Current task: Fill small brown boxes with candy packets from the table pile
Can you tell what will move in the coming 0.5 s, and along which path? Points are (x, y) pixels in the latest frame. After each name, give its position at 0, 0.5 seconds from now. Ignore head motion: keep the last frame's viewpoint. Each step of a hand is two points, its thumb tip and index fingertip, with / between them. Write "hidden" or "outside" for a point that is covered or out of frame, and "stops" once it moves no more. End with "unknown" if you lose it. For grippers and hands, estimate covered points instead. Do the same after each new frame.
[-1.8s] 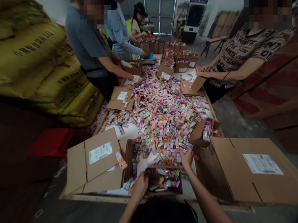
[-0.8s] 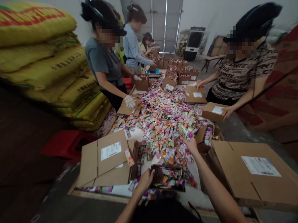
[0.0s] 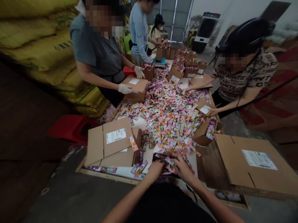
right hand: (177, 166)/(170, 161) (182, 163)/(176, 158)

